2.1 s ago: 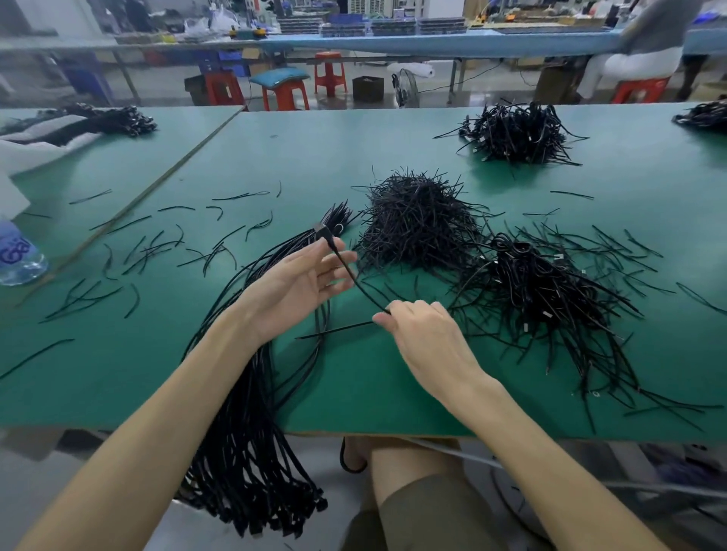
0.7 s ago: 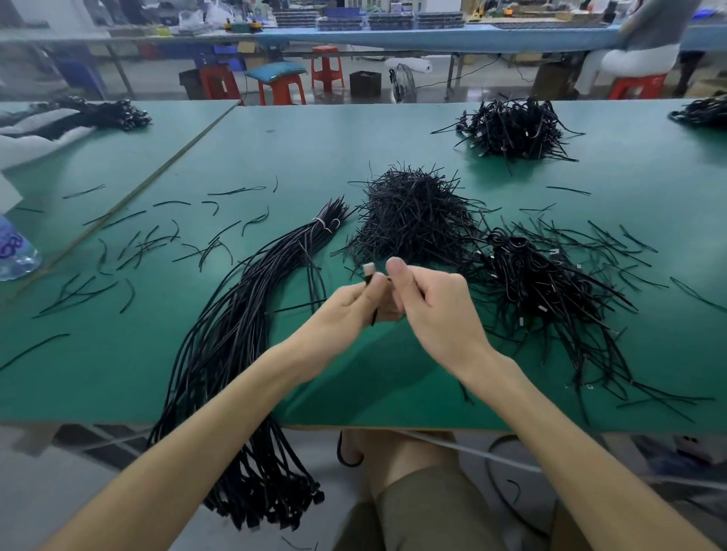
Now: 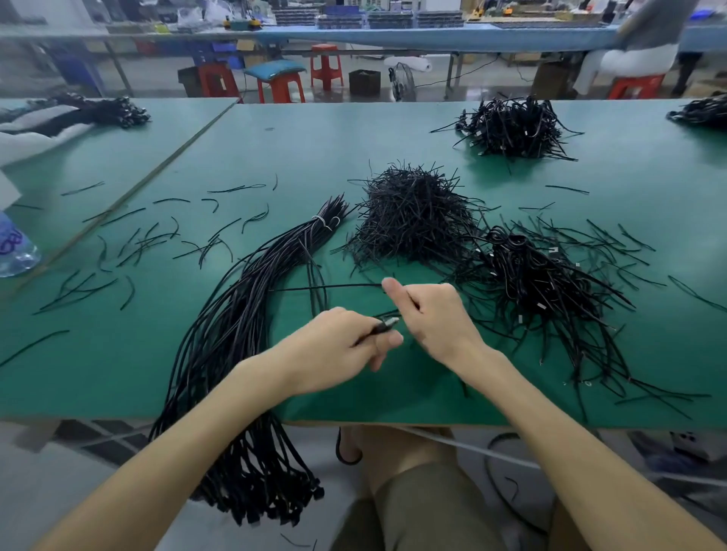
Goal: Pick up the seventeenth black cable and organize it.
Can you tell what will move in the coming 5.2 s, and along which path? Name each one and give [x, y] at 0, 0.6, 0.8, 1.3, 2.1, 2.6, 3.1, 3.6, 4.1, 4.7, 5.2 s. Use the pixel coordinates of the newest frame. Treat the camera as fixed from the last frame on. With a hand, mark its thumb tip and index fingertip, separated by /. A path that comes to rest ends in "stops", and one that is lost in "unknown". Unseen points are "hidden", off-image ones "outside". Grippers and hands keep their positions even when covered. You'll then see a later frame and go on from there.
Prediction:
black USB cable: [381, 322] [339, 286] [340, 299] [354, 301] [349, 301] [347, 301] [346, 301] [350, 291] [348, 298] [375, 273] [310, 230]
left hand: [400, 332]/[372, 362] [311, 243]/[353, 243] [315, 241]/[313, 280] [356, 271]/[389, 275] [343, 264]/[359, 283] [351, 278]/[373, 295] [343, 282]/[363, 294] [346, 286]/[361, 279] [356, 302]/[347, 295] [363, 261]/[351, 285] [297, 228]/[313, 248]
right hand: [386, 280]/[424, 321] [357, 283]/[394, 328] [364, 284]/[409, 318] [362, 254]/[347, 308] [345, 312]/[350, 274] [335, 312]/[344, 285] [340, 313]/[340, 288] [340, 307]/[350, 294] [360, 306]/[359, 303] [378, 286]/[383, 260] [399, 265]/[411, 242]

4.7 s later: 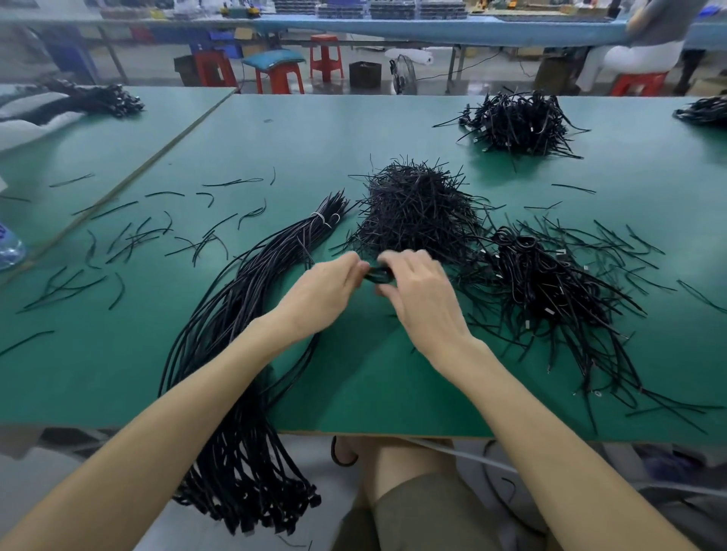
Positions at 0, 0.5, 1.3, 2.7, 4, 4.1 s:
black USB cable: [376, 274] [309, 227] [349, 238] [345, 242] [369, 271] [369, 271]
black twist tie: hidden hidden hidden [409, 246] [359, 270] [358, 270]
left hand: [364, 261]/[352, 286] [295, 225]/[311, 246] [333, 237]/[339, 265] [328, 239]/[337, 265] [352, 260]/[346, 281] [351, 262]/[341, 279]
right hand: [379, 287]/[385, 260] [401, 265]/[413, 241] [396, 269]/[403, 262] [408, 240]/[402, 244] [343, 274]/[354, 241] [341, 278]/[348, 252]

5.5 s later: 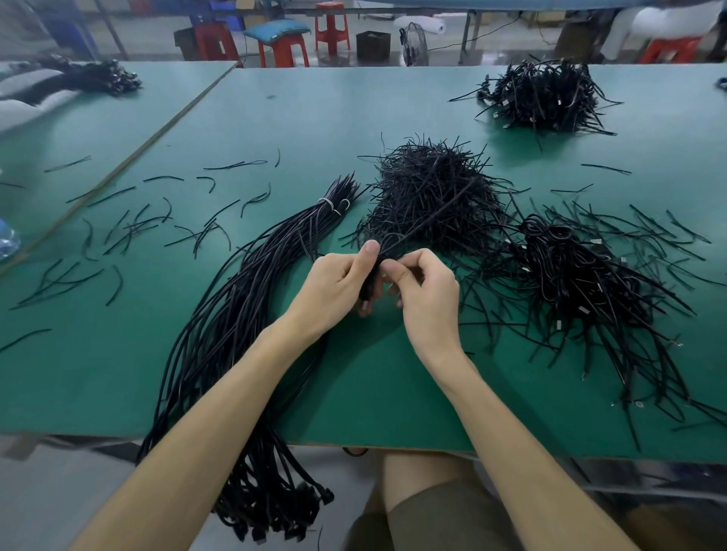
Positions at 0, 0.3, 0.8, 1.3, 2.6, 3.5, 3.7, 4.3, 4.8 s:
black USB cable: [374, 270] [380, 267] [381, 272] [410, 257] [379, 255] [367, 253] [369, 267] [377, 275] [401, 254]
black twist tie: [379, 265] [382, 264] [383, 264] [407, 264] hidden hidden [375, 271] [383, 275] [398, 268]
left hand: [373, 239]/[374, 300] [362, 231]/[360, 281] [374, 243]/[387, 250] [391, 273]/[400, 257] [392, 259]/[400, 248] [388, 250]/[368, 260] [370, 242]/[380, 241] [364, 247]/[353, 242] [392, 259]/[398, 305]
right hand: [387, 260]/[391, 276] [391, 262]/[392, 278] [389, 262]/[388, 277] [403, 272]/[400, 276] [384, 260]/[382, 272] [369, 273]/[373, 288] [383, 274]/[385, 286] [390, 282]/[388, 284] [401, 259]/[401, 278]

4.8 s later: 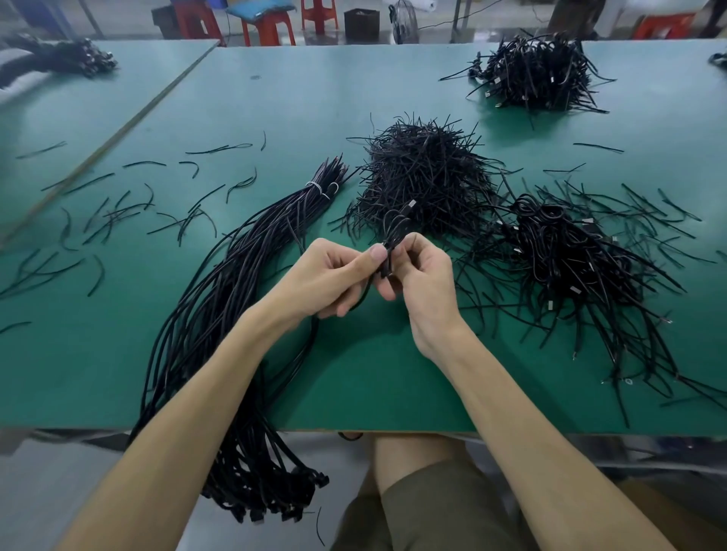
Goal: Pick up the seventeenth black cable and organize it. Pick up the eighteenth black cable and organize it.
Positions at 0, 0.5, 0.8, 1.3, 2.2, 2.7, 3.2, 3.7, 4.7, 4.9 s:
black USB cable: [392, 236] [368, 253] [349, 260] [377, 264] [499, 145] [555, 202] hidden hidden hidden hidden
black USB cable: hidden hidden hidden hidden hidden [320, 309] [350, 312] [312, 290] [455, 188] [430, 208]
bundle of long black cables: [217, 334] [217, 334] [217, 334] [217, 334] [217, 334] [217, 334] [232, 351] [235, 343] [216, 342] [218, 342]
left hand: [382, 242]/[390, 289] [391, 260]/[357, 222] [373, 228]/[361, 245] [372, 243]/[385, 231] [325, 229]/[304, 245] [322, 286]/[304, 296] [371, 263]/[368, 287] [304, 242]/[282, 204] [238, 229]/[206, 210] [271, 221]/[261, 197]
right hand: [392, 243]/[392, 262] [378, 270]/[376, 278] [361, 270]/[359, 279] [384, 256]/[378, 268] [499, 127]/[483, 142] [543, 195]/[573, 207] [388, 291]/[331, 235] [295, 240]/[294, 270] [477, 193]/[469, 217] [425, 243]/[436, 233]

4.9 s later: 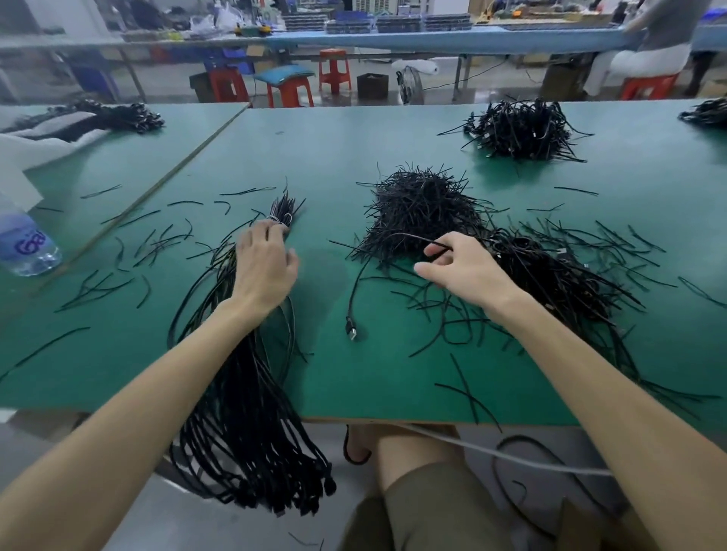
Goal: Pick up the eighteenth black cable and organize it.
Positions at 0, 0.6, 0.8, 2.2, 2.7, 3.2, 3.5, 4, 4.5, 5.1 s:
black USB cable: [420, 237] [455, 203] [438, 203] [391, 297] [393, 308] [418, 257] [385, 259] [349, 308] [373, 304] [341, 280]
left hand: [290, 248]/[282, 229] [334, 293]/[331, 280] [310, 253]/[326, 266] [279, 244]/[293, 247] [310, 213]/[319, 250] [347, 289]/[357, 286] [354, 276]/[368, 272] [312, 243]/[332, 237] [366, 314]/[375, 328] [306, 229]/[329, 235]
right hand: [416, 265]/[426, 258] [499, 188]/[465, 226] [485, 210]/[461, 254] [433, 318]/[441, 351] [442, 295]/[449, 335] [461, 247]/[454, 298] [419, 262]/[417, 312] [370, 336]/[391, 377] [385, 282]/[399, 327] [368, 304]/[384, 348]

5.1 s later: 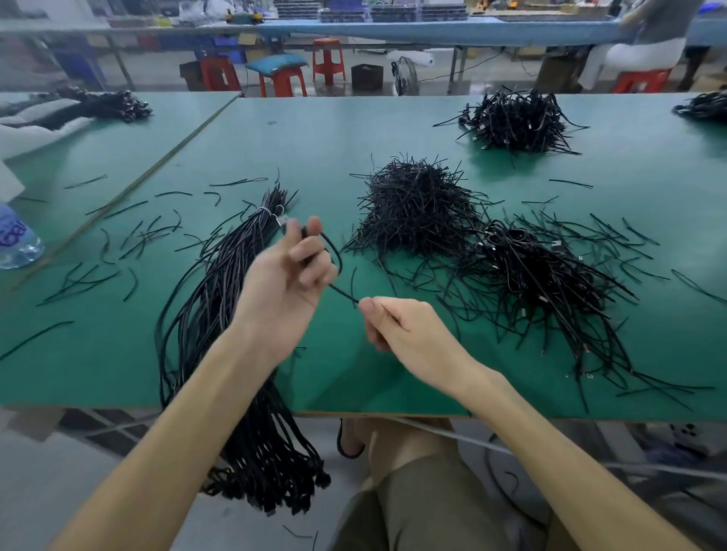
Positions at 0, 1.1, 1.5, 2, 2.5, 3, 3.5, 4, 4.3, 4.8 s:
black USB cable: [334, 273] [346, 269] [353, 268] [337, 269] [360, 275] [358, 284] [369, 284] [359, 304] [349, 296] [348, 269]
left hand: [298, 220]/[322, 226] [335, 244]/[364, 241] [325, 236]/[335, 244] [301, 233]/[316, 248] [335, 250]/[352, 263] [363, 283]/[386, 274] [372, 291]/[364, 287] [356, 306]/[354, 300] [358, 288]/[331, 312] [344, 274]/[349, 277]
right hand: [362, 297]/[379, 341] [364, 269]/[362, 303] [368, 296]/[382, 322] [382, 299]/[382, 293] [345, 304]/[350, 254] [360, 314]/[358, 270] [373, 304]/[363, 266] [385, 306]/[361, 294] [372, 294]/[355, 289] [388, 294]/[357, 256]

